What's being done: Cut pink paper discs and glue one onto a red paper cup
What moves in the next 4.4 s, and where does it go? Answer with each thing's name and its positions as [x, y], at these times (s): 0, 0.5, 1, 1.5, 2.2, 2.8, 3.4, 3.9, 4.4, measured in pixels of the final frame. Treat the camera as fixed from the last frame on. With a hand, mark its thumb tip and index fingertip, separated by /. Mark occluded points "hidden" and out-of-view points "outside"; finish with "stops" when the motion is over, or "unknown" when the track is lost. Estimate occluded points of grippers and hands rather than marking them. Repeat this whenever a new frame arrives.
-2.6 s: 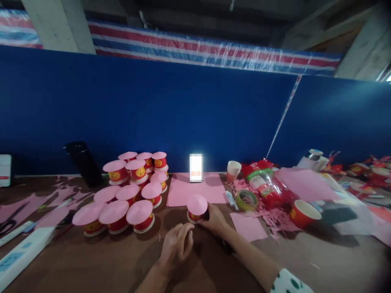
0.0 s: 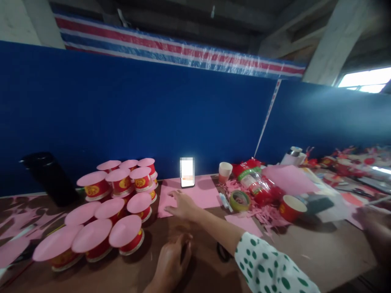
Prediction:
red paper cup with gold emblem: [225, 170] [225, 170] [225, 170] [225, 170] [225, 170] [225, 170] [230, 163] [205, 217] [187, 220]
left hand: [188, 245]/[192, 238] [190, 245]/[192, 239] [191, 243]/[191, 237] [206, 221]/[206, 216] [197, 214]/[197, 214] [196, 215]/[197, 213] [197, 215]/[198, 213] [200, 219]/[197, 209] [191, 218]/[185, 203]
right hand: [166, 208]/[167, 195] [249, 229]/[245, 218] [253, 235]/[248, 226] [253, 205]/[247, 194] [237, 179]/[234, 171] [229, 173]/[227, 171] [231, 161]/[232, 163] [218, 216]/[215, 220] [243, 219]/[239, 214]

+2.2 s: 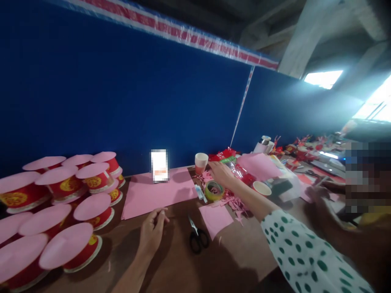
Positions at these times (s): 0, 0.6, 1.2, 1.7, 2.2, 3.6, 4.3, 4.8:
red paper cup with gold emblem: [201, 161] [200, 161] [204, 154] [175, 215] [153, 224] [138, 251] stops
white and blue glue stick: [199, 192] [199, 192] [199, 192] [199, 192] [199, 192] [194, 191] [178, 217] [180, 223]
left hand: [165, 212]/[167, 211] [165, 212]/[167, 210] [166, 212]/[168, 210] [167, 217]/[165, 206] [158, 217]/[151, 201] [182, 230]/[183, 216] [180, 224]/[183, 214] [183, 227]/[184, 219]
right hand: [211, 170]/[208, 162] [205, 165]/[202, 163] [205, 152]/[207, 155] [188, 211]/[186, 215] [215, 209]/[212, 205] [197, 196]/[200, 197] [195, 222]/[189, 218] [193, 219]/[191, 212]

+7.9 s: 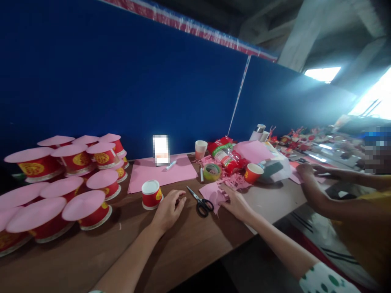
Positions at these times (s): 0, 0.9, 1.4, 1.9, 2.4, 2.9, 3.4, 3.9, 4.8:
white and blue glue stick: [170, 165] [170, 165] [170, 165] [170, 165] [170, 165] [170, 165] [168, 167] [179, 167] [195, 166]
small pink paper square: [212, 195] [210, 199] [215, 199] [216, 183] [163, 190] [157, 191] [160, 173] [167, 174] [163, 182]
left hand: [185, 199]/[187, 194] [177, 196]/[172, 186] [180, 197]/[179, 187] [188, 202]/[190, 195] [187, 199]/[185, 190] [181, 195]/[182, 188] [180, 195]/[184, 186] [180, 193]/[183, 188] [179, 193]/[182, 188]
right hand: [221, 201]/[218, 187] [224, 203]/[221, 199] [220, 203]/[219, 188] [221, 187]/[220, 185] [192, 200]/[188, 189] [184, 173]/[183, 167] [171, 167]/[168, 166] [176, 170]/[173, 169] [159, 181]/[155, 165]

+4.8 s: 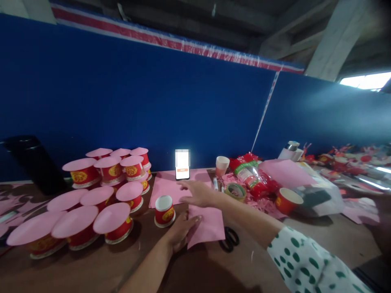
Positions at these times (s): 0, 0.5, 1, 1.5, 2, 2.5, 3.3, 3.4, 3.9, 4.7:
red paper cup with gold emblem: [164, 211] [153, 222] [147, 227] stops
small pink paper square: [206, 225] [200, 228] [194, 231] [193, 212] [193, 212] [192, 207] stops
black-handled scissors: [229, 237] [227, 235] [226, 234] [225, 232] [225, 232] [221, 227] [224, 204] [224, 202] [223, 200] [221, 197]
right hand: [181, 200]/[178, 181] [154, 229]/[151, 206] [176, 211]/[172, 194] [214, 208]/[215, 210] [218, 228]/[221, 218] [214, 223]/[216, 216] [217, 208]/[221, 208] [218, 203]/[221, 205] [217, 199]/[213, 199] [220, 194]/[212, 192]

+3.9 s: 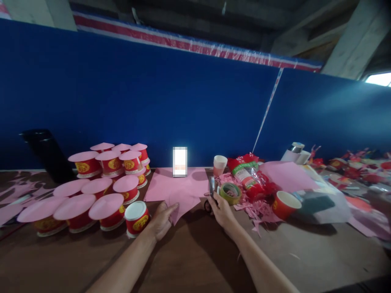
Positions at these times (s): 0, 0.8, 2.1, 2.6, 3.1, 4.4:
small pink paper square: [182, 199] [183, 201] [185, 203] [190, 211] [196, 196] [193, 198]
left hand: [181, 204]/[180, 200] [181, 204]/[180, 201] [182, 205]/[182, 200] [187, 210]/[189, 202] [184, 204]/[190, 205] [196, 208]/[196, 215]
right hand: [208, 198]/[205, 197] [211, 192]/[204, 191] [210, 196]/[210, 191] [204, 203]/[204, 196] [209, 196]/[211, 192] [204, 199]/[209, 191]

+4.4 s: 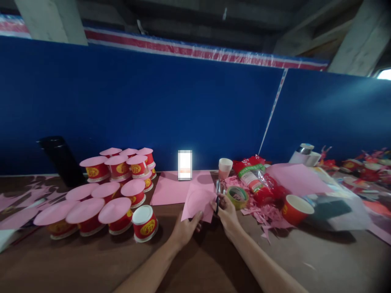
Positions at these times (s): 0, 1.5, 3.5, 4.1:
small pink paper square: [199, 202] [183, 199] hidden [185, 201]
black-handled scissors: [218, 198] [203, 209] stops
left hand: [203, 212]/[202, 220] [190, 201]/[191, 208] unknown
right hand: [211, 203]/[215, 195] [202, 216]/[199, 210] stops

